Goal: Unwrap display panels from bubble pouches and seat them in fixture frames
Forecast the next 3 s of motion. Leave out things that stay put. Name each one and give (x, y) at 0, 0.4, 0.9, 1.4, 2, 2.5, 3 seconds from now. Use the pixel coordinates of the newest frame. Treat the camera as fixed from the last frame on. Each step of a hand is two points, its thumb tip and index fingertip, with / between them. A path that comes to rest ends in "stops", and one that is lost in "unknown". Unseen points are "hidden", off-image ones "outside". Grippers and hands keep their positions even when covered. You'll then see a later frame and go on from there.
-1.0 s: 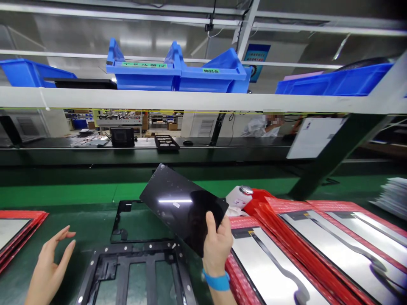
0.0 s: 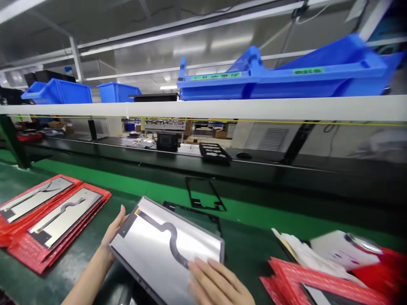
display panel with black glass front and silver back: (169, 250) (171, 248) (175, 251) (191, 246) (194, 246) (196, 246) (190, 245)
left hand: (128, 206)/(141, 215) (137, 212)/(146, 220) (131, 209)/(147, 215) (139, 216)/(144, 211) (144, 220)/(146, 216) (144, 220)/(148, 218) (138, 214)/(147, 216)
right hand: (198, 284)/(184, 282) (211, 265)/(192, 254) (209, 260)/(203, 244) (230, 240)/(228, 235) (228, 239)/(224, 230) (228, 242)/(227, 236) (221, 265)/(217, 262)

